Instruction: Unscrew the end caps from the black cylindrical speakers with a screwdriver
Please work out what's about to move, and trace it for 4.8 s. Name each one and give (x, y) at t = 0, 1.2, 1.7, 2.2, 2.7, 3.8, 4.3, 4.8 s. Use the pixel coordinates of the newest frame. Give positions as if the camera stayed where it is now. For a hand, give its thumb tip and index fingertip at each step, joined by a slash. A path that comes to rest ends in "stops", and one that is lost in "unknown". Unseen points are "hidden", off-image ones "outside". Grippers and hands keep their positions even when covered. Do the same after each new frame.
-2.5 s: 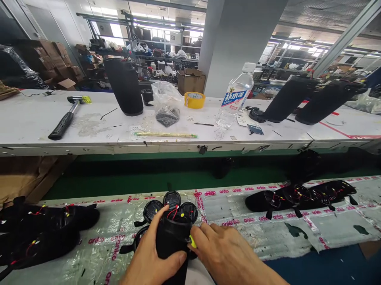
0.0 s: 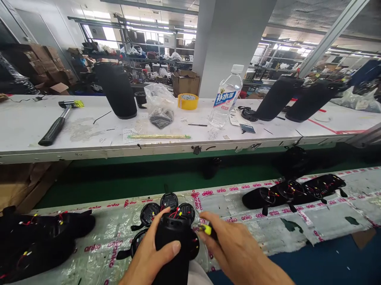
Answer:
yellow and black hand tool: (207, 230) (196, 244) (194, 245) (192, 246) stops
left hand: (174, 238)/(170, 210) (182, 248)/(177, 210) (179, 247)/(171, 211) (179, 248)/(172, 211) (182, 246)/(172, 210) (177, 245)/(172, 212) stops
right hand: (204, 233)/(199, 223) (198, 244)/(196, 246) (197, 246)/(196, 249) (200, 247)/(197, 251) (198, 246)/(198, 249) (192, 246)/(193, 247) (195, 246)/(195, 247) (196, 243)/(196, 247)

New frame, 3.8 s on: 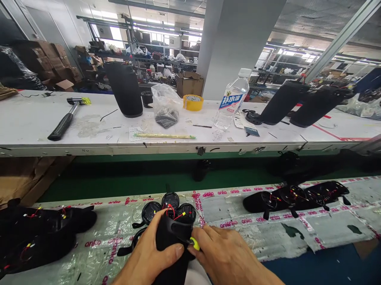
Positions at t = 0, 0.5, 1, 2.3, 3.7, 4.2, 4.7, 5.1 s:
yellow and black hand tool: (195, 244) (196, 243) (193, 242) (193, 228) (184, 237) (181, 235) (189, 242) (181, 241)
black cylindrical speaker: (173, 245) (174, 247) (172, 246) (169, 235) (163, 236) (162, 236) (152, 236) (159, 243)
left hand: (181, 242)/(175, 210) (180, 243)/(173, 209) (181, 242)/(171, 209) (174, 227)/(165, 198) (173, 229)/(157, 200) (175, 223)/(156, 200) (153, 216)/(146, 194) (163, 231)/(159, 200)
right hand: (194, 244)/(196, 245) (197, 244)/(197, 245) (198, 241)/(199, 245) (196, 232)/(190, 223) (186, 238)/(185, 235) (189, 236)/(183, 233) (189, 238)/(189, 238) (181, 240)/(183, 236)

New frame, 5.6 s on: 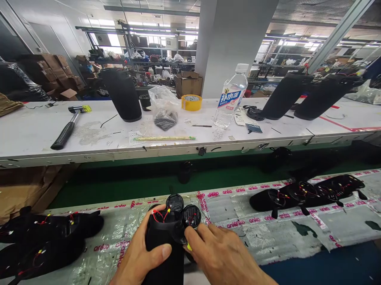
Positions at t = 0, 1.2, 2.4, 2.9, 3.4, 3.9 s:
yellow and black hand tool: (189, 246) (209, 231) (182, 173) (205, 200) (204, 227) (200, 241)
black cylindrical speaker: (165, 249) (150, 236) (135, 228) stops
black cylindrical speaker: (185, 173) (185, 173) hidden (160, 214) (178, 237) (174, 249)
left hand: (169, 240)/(165, 206) (148, 219)/(144, 201) (117, 224)/(124, 215) (137, 196)/(157, 190) (166, 223)/(182, 213) (170, 236)/(186, 214)
right hand: (190, 244)/(190, 244) (205, 234)/(198, 220) (176, 176)/(179, 174) (196, 212)/(197, 207) (206, 234)/(202, 229) (198, 243)/(202, 239)

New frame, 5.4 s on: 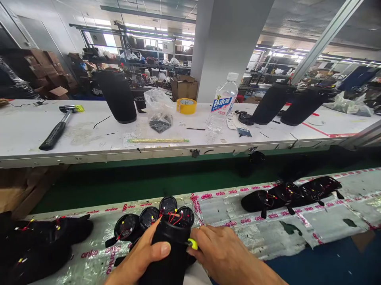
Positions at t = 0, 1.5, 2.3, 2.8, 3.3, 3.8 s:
yellow and black hand tool: (193, 244) (206, 227) (195, 244) (192, 251) (190, 252) (196, 232)
black cylindrical speaker: (167, 252) (185, 250) (169, 248) (168, 254) (169, 252) (167, 249)
left hand: (168, 244)/(181, 220) (174, 245)/(174, 212) (179, 243)/(170, 211) (178, 250)/(171, 215) (177, 251)/(170, 216) (165, 235)/(172, 217)
right hand: (191, 248)/(194, 246) (196, 232)/(194, 225) (192, 244)/(195, 243) (201, 249)/(198, 251) (202, 250)/(195, 247) (194, 237)/(192, 232)

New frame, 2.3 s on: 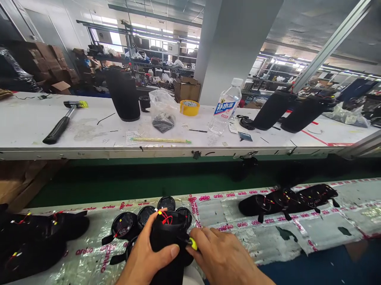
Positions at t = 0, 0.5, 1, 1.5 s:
yellow and black hand tool: (193, 244) (190, 251) (187, 252) (194, 232)
left hand: (178, 242)/(169, 210) (177, 249)/(170, 215) (175, 250)/(169, 216) (164, 233)/(171, 217)
right hand: (190, 244)/(193, 243) (198, 250)/(195, 251) (200, 251)/(193, 247) (192, 237)/(190, 232)

